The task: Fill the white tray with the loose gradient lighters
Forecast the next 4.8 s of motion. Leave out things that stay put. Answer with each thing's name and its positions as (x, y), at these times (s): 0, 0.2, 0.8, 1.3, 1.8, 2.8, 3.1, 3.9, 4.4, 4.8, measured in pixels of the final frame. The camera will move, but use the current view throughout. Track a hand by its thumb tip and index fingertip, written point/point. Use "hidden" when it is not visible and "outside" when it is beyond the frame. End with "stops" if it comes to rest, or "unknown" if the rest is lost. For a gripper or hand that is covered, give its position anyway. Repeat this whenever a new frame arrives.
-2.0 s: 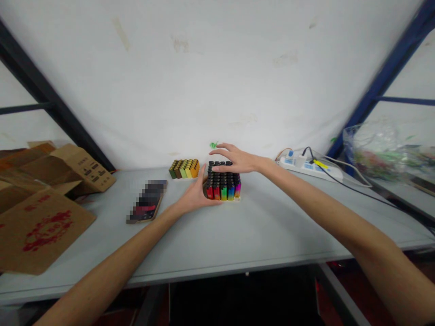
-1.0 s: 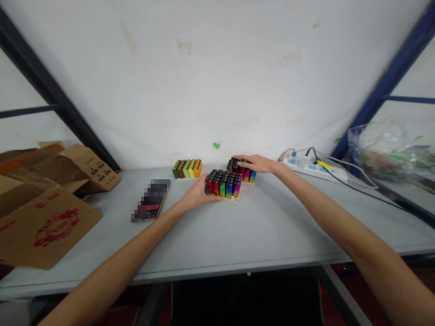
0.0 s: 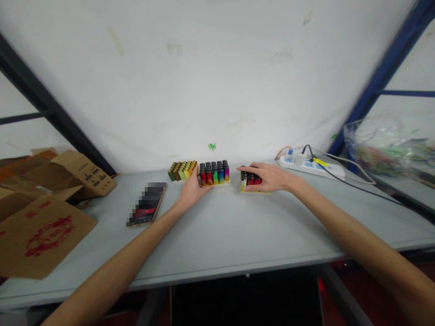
white lighter tray: (254, 182) (255, 183) (254, 186) (255, 187) (252, 191) (251, 190) (250, 191) stops
bunch of gradient lighters: (254, 179) (255, 180) (254, 182) (259, 182) (259, 188) (260, 188) stops
right hand: (245, 190)/(238, 169) (243, 184)/(239, 170) (240, 175)/(241, 169) (247, 168)/(248, 174) (249, 171)/(250, 177) (254, 170)/(252, 175) (253, 172)/(249, 172) (260, 171)/(256, 171) (258, 170)/(259, 172) (261, 169)/(262, 171)

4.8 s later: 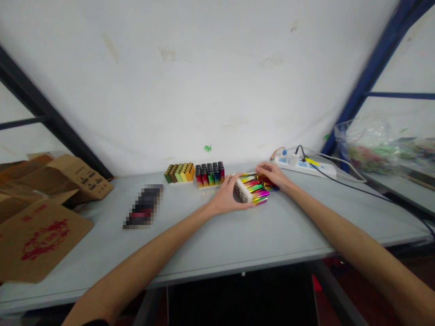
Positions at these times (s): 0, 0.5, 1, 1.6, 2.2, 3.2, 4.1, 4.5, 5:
white lighter tray: (243, 191) (242, 191) (242, 191) (242, 190) (242, 190) (240, 191) (223, 203) (215, 196) (219, 195)
bunch of gradient lighters: (258, 188) (259, 189) (262, 191) (263, 190) (266, 190) (266, 192) (267, 195) (268, 192) (267, 196)
left hand: (254, 207)/(245, 175) (253, 207)/(245, 175) (252, 207)/(243, 173) (253, 208)/(243, 173) (252, 207)/(243, 173) (249, 207)/(242, 175) (221, 211)/(221, 199) (209, 206)/(212, 200) (203, 185)/(195, 191)
right hand: (255, 170)/(257, 171) (252, 172)/(250, 175) (248, 185)/(240, 184) (255, 175)/(248, 175) (244, 190)/(237, 190) (242, 195)/(234, 189) (259, 221)/(238, 190) (253, 200)/(240, 184) (199, 182)/(194, 166)

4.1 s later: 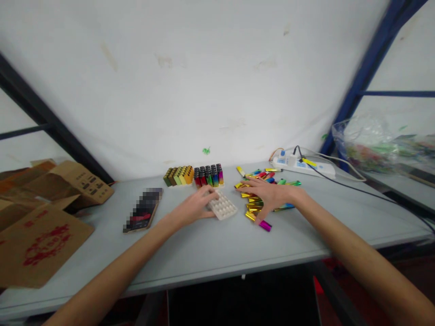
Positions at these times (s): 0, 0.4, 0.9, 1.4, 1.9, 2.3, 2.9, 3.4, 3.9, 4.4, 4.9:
white lighter tray: (222, 206) (214, 198) (217, 197) stops
white lighter tray: (209, 177) (209, 177) (208, 181) (212, 178) (232, 178) (236, 174) (248, 174) (253, 181) stops
left hand: (220, 213)/(219, 202) (207, 208)/(210, 202) (201, 188)/(194, 194) (197, 187)/(195, 193) (218, 184)/(214, 175) (237, 177)/(234, 161) (252, 162)/(248, 162) (259, 166)/(252, 169) (259, 167)/(251, 170) (259, 168)/(254, 172) (258, 169)/(254, 178)
right hand: (257, 222)/(236, 192) (251, 201)/(238, 186) (197, 185)/(192, 169) (200, 180)/(201, 166) (219, 174)/(221, 162) (234, 158)/(236, 155) (254, 154)/(248, 162) (257, 160)/(253, 169) (258, 163)/(255, 168) (261, 165)/(258, 168) (263, 166)/(259, 169)

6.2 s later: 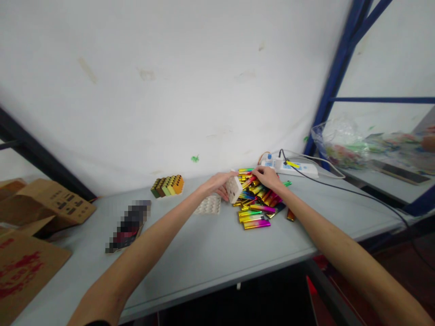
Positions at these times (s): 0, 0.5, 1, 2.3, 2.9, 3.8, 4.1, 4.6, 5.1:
white lighter tray: (208, 206) (208, 206) (208, 206) (208, 206) (208, 206) (202, 210) (200, 211) (204, 214) (196, 194)
white lighter tray: (233, 189) (239, 187) (233, 187) (201, 190) (206, 189) (191, 198) stops
left hand: (240, 174)/(235, 183) (251, 173)/(237, 179) (241, 172)/(233, 178) (205, 193)/(206, 187) (208, 190)/(212, 186) (205, 205)/(204, 197) (206, 205)/(204, 193) (214, 222)/(218, 211) (205, 197)/(206, 186)

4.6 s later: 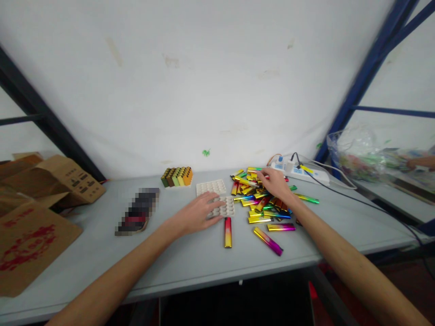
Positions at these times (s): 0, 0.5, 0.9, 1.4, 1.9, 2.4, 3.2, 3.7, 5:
white lighter tray: (219, 206) (211, 186) (212, 189) (215, 201) (215, 203) (214, 201) (217, 205) stops
red-gold gradient lighter: (228, 233) (228, 233) (228, 233) (228, 233) (228, 233) (228, 233) (239, 187) (248, 183) hidden
left hand: (222, 217)/(226, 206) (214, 191)/(216, 181) (215, 198)/(216, 187) (210, 198)/(213, 186) (212, 192)/(215, 188) (214, 211)/(217, 193) (214, 217)/(217, 194) (215, 221)/(217, 195) (216, 218)/(215, 198)
right hand: (258, 172)/(259, 179) (259, 171)/(259, 177) (259, 171)/(260, 178) (259, 171)/(260, 178) (262, 169)/(262, 175) (243, 193)/(238, 193) (238, 191)/(235, 190) (243, 179)/(247, 187) unknown

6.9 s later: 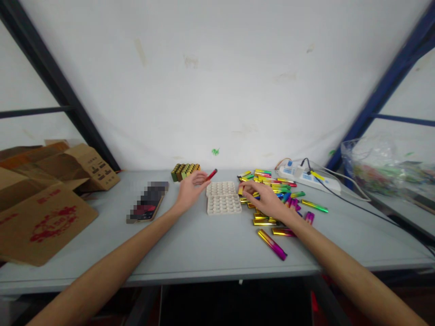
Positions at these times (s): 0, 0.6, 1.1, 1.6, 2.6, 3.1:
left hand: (212, 181)/(208, 175) (214, 180)/(206, 177) (218, 182)/(210, 182) (217, 182)/(212, 179) (212, 181)/(215, 176) (213, 183)/(217, 181)
right hand: (244, 193)/(239, 187) (244, 195)/(240, 196) (244, 195)/(240, 198) (249, 199)/(246, 195) (252, 183)/(253, 183) (256, 177)/(261, 180)

